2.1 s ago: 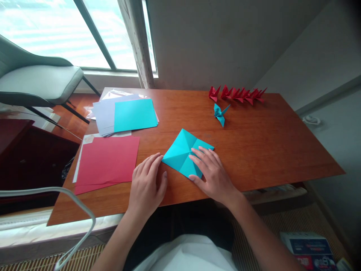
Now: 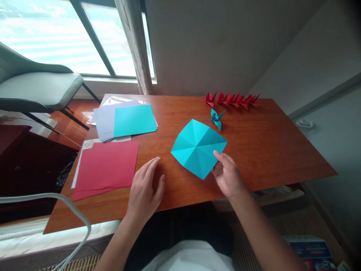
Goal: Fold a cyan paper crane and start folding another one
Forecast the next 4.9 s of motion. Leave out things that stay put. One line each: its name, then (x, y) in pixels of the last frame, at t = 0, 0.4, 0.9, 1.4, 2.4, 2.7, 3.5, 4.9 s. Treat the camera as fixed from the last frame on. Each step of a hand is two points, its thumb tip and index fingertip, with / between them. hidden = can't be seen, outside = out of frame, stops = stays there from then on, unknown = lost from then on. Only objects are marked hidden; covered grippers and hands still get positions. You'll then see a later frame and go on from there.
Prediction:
creased cyan paper square: (197, 148) (199, 147) (188, 155) (184, 151) (181, 156) (182, 155) (187, 159) (188, 171)
left hand: (162, 175)/(161, 159) (162, 175)/(162, 159) (157, 175)/(158, 159) (183, 164)/(186, 153) (156, 161)/(146, 148) (157, 160)/(149, 149) (172, 170)/(180, 159) (182, 162)/(180, 157)
right hand: (215, 151)/(216, 157) (215, 151)/(213, 158) (191, 182)/(187, 166) (188, 164)/(188, 151) (215, 160)/(210, 160) (214, 159)/(208, 160) (205, 152)/(208, 142) (199, 169)/(189, 165)

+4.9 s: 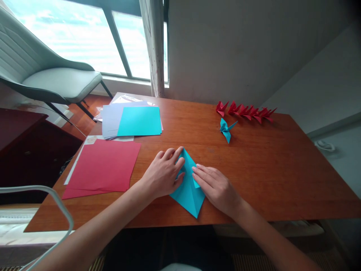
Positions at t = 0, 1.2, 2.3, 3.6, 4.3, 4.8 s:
left hand: (183, 172)/(181, 165) (184, 172)/(180, 164) (188, 185)/(191, 165) stops
right hand: (201, 183)/(190, 177) (197, 185)/(188, 179) (198, 185)/(188, 179) (197, 186)/(187, 180) (200, 180)/(193, 171) (188, 151)/(184, 149)

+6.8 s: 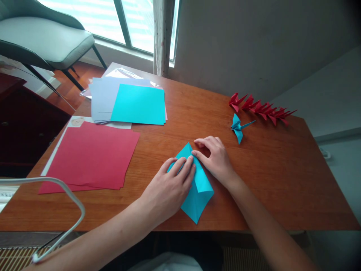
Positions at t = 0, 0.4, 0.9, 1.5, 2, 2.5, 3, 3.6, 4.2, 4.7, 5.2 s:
left hand: (190, 184)/(195, 168) (190, 184)/(196, 168) (191, 184)/(196, 168) (191, 183)/(195, 166) (191, 181)/(195, 166) (190, 181)/(195, 165) (190, 181)/(195, 166) (181, 171)/(186, 154) (179, 171)/(182, 155) (177, 169)/(183, 155) (178, 167)/(179, 152)
right hand: (193, 150)/(194, 145) (185, 120)/(186, 120) (197, 160)/(199, 157) (192, 153)/(192, 140) (185, 136)/(188, 125) (195, 158)/(197, 138) (186, 139)/(188, 122) (213, 134)/(206, 129) (208, 155)/(206, 151) (189, 164)/(183, 155) (190, 173)/(183, 157)

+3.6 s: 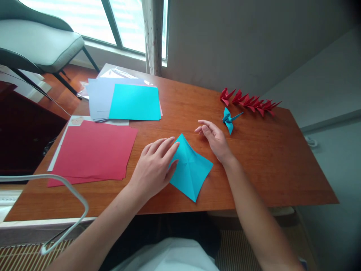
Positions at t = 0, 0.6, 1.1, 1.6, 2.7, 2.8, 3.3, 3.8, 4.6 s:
left hand: (177, 161)/(181, 145) (176, 161)/(178, 147) (174, 160)/(178, 147) (174, 158)/(174, 144) (174, 167)/(178, 147) (170, 168)/(177, 148) (174, 174)/(185, 155) (177, 178)/(188, 159) (185, 183)/(188, 162)
right hand: (204, 125)/(198, 123) (202, 146)/(200, 143) (185, 155)/(179, 147) (186, 163)/(179, 149) (186, 155)/(184, 144) (186, 155)/(184, 143) (188, 155)/(183, 141) (189, 154)/(183, 141) (190, 149)/(184, 141)

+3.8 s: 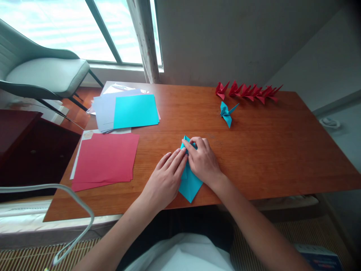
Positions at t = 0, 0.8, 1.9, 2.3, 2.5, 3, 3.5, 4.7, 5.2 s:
left hand: (180, 175)/(188, 157) (187, 180)/(189, 159) stops
right hand: (189, 152)/(182, 140) (189, 147)/(183, 140) (189, 147)/(183, 140) (184, 143)/(184, 134) (185, 138)/(185, 133) (185, 133)/(185, 131) (184, 139)/(184, 133) (184, 136)/(184, 130) (182, 141)/(184, 128)

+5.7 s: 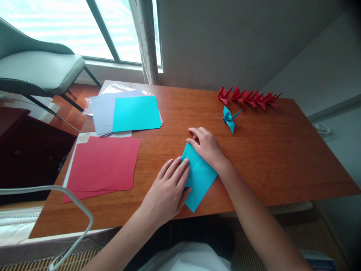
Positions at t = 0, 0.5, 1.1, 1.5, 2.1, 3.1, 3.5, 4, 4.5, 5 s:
left hand: (191, 188)/(192, 167) (190, 188)/(193, 168) (191, 188)/(192, 168) (190, 188)/(191, 168) (190, 188)/(192, 168) (183, 187)/(189, 180) stops
right hand: (188, 139)/(187, 132) (187, 142)/(187, 134) (183, 151)/(186, 135) (181, 153)/(184, 132) (188, 142)/(184, 132) (180, 157)/(183, 134) (179, 158)/(182, 134) (183, 154)/(182, 134) (190, 140)/(187, 135) (179, 156)/(181, 135)

